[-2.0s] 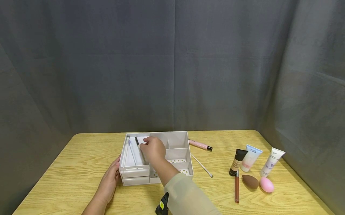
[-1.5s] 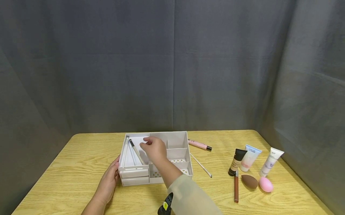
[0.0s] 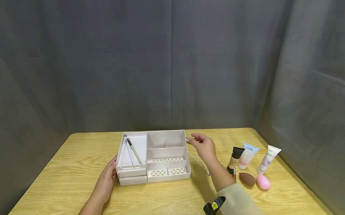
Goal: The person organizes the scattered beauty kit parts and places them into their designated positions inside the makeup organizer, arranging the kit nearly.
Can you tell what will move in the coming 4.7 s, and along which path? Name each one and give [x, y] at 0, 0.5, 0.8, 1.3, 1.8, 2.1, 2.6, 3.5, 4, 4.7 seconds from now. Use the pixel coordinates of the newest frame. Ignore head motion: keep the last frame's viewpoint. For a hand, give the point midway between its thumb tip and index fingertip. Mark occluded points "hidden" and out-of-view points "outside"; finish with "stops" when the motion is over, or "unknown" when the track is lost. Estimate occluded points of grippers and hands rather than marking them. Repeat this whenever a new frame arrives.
thin white makeup brush: [199, 164] [199, 164] [199, 164] [199, 163] [199, 162] [199, 161] [202, 158] [201, 154] [198, 144] [187, 140]
right hand: [190, 135] [196, 145] [197, 151] [196, 158] [197, 160] [199, 159] [199, 152] [197, 145] [195, 138] [188, 134]

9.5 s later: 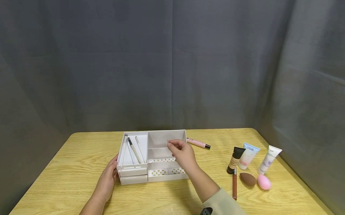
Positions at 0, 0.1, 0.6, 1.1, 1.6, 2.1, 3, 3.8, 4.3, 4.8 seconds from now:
red-brown lip gloss with silver cap: [234, 184] [234, 184] [234, 184] [234, 184] [234, 184] [234, 184] [234, 184] [235, 184] [238, 180] [245, 168]
right hand: [169, 142] [172, 142] [187, 145] [203, 149] [215, 153] [226, 162] [230, 175] [230, 179] [234, 176] [242, 165]

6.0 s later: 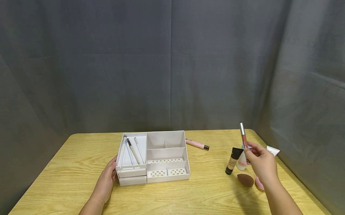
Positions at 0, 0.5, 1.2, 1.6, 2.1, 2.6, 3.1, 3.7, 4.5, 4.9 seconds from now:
red-brown lip gloss with silver cap: [245, 143] [219, 138] [187, 140] [173, 145] [164, 150] [161, 155] [161, 158] [160, 160] [162, 162] hidden
right hand: [241, 144] [218, 138] [191, 142] [179, 146] [171, 150] [169, 154] [168, 156] stops

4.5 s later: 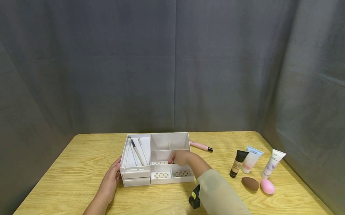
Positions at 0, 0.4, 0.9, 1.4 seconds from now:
right hand: [172, 160] [172, 158] [174, 153] [181, 148]

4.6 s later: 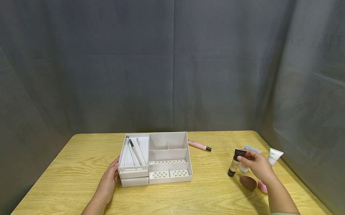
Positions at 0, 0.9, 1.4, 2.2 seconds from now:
black and beige foundation tube: [236, 162] [228, 156] [218, 150] [202, 144]
right hand: [235, 152] [227, 144] [219, 140] [204, 131]

